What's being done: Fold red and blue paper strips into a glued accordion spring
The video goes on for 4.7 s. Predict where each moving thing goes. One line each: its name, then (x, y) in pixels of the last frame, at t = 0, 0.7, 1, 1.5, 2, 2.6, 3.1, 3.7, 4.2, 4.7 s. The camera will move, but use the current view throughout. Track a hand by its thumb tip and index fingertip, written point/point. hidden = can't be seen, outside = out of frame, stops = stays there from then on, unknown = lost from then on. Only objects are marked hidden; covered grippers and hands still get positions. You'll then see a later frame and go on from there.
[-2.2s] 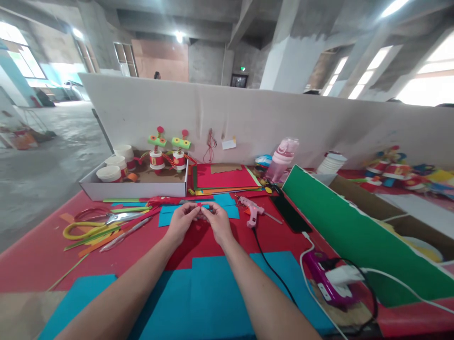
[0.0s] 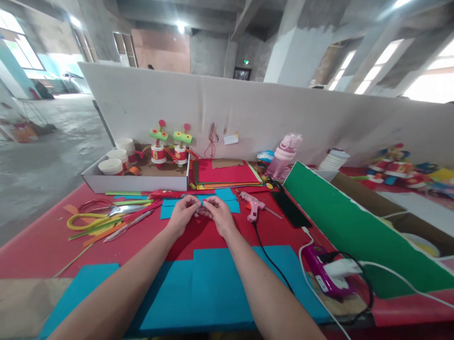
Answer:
pink hot glue gun: (253, 203) (253, 203) (253, 203) (253, 203) (253, 203) (252, 204) (244, 203) (238, 203) (226, 210) (222, 211)
right hand: (204, 201)/(207, 202) (205, 199)/(208, 201) (203, 202)/(206, 200) (202, 202)/(206, 199) (211, 197)/(211, 195) (250, 211)/(250, 210) (246, 204)/(244, 203) (234, 212)/(233, 207) (220, 220)/(222, 209) (218, 222)/(219, 210)

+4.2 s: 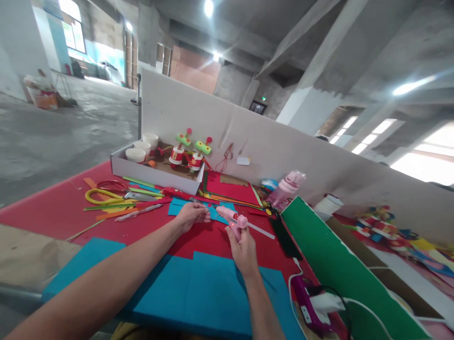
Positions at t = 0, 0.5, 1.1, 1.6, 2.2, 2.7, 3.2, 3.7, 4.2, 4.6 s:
pink hot glue gun: (235, 220) (230, 220) (229, 220) (229, 220) (229, 220) (243, 220) (248, 229) (252, 237) stops
right hand: (229, 227)/(230, 218) (226, 229)/(227, 219) (225, 229)/(227, 219) (226, 229)/(227, 219) (226, 229)/(227, 219) (237, 224)/(234, 229) unknown

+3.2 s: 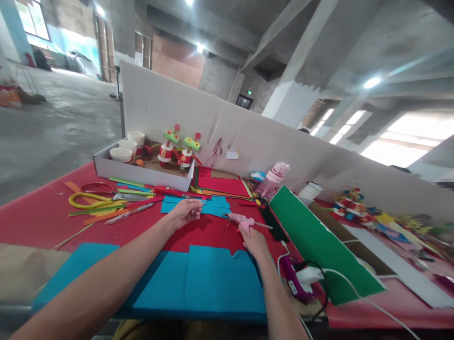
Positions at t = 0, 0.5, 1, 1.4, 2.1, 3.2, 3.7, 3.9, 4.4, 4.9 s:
left hand: (204, 204)/(202, 204) (202, 200)/(199, 200) (206, 202)/(202, 203) (207, 203)/(203, 205) (206, 204)/(204, 201) (206, 208)/(213, 205) (204, 199)/(205, 196) (207, 201)/(208, 202) (206, 201)/(204, 201) (206, 203)/(204, 204)

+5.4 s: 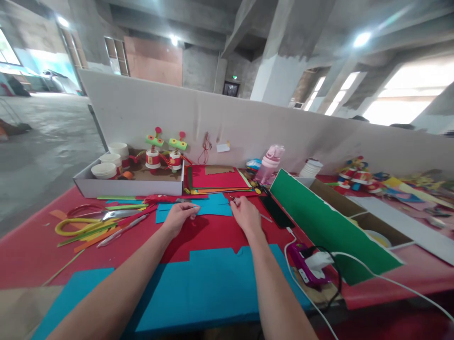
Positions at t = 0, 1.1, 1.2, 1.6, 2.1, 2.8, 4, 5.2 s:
pink hot glue gun: (246, 213) (247, 207) (247, 207) (247, 207) (247, 207) (247, 207) (247, 207) (224, 209)
right hand: (231, 202)/(233, 203) (196, 209)/(199, 208) (196, 209)/(199, 209) (195, 210)/(196, 209) (199, 205)/(198, 208) (198, 206)/(200, 205) (222, 203)/(221, 201) (221, 213)/(216, 220)

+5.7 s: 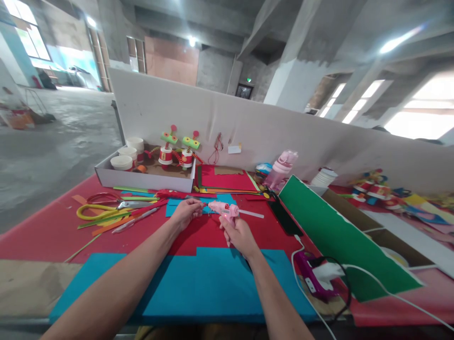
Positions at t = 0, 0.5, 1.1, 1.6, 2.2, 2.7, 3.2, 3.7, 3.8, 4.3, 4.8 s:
pink hot glue gun: (226, 211) (226, 210) (227, 210) (228, 211) (236, 214) (253, 209) (260, 214) stops
right hand: (222, 218)/(222, 228) (220, 216)/(221, 225) (221, 216)/(223, 228) (221, 216)/(224, 228) (227, 217)/(227, 225) (249, 212)/(249, 221) (232, 199)/(234, 204) (210, 203)/(210, 201) (211, 202)/(210, 201) (212, 202)/(213, 203) (212, 202)/(213, 204)

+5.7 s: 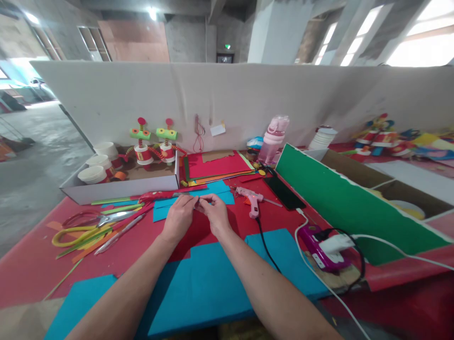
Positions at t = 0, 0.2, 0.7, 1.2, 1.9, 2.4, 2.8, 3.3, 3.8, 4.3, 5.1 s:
left hand: (194, 205)/(202, 199) (196, 207)/(204, 198) (198, 205)/(202, 201) (195, 202)/(194, 198) (195, 202)/(195, 200) (195, 204)/(197, 198) (194, 204)/(193, 200) (193, 203)/(194, 204) (194, 202)/(193, 205) (197, 209)/(206, 203) (193, 199)/(191, 200)

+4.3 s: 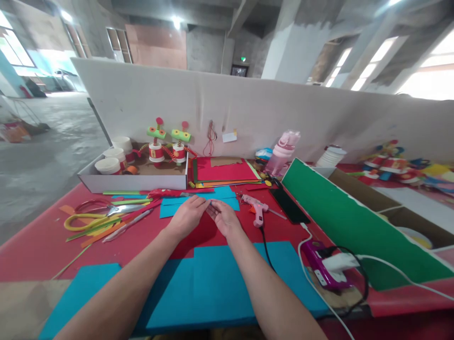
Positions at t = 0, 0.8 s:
left hand: (205, 210)/(214, 206) (202, 200)/(200, 201)

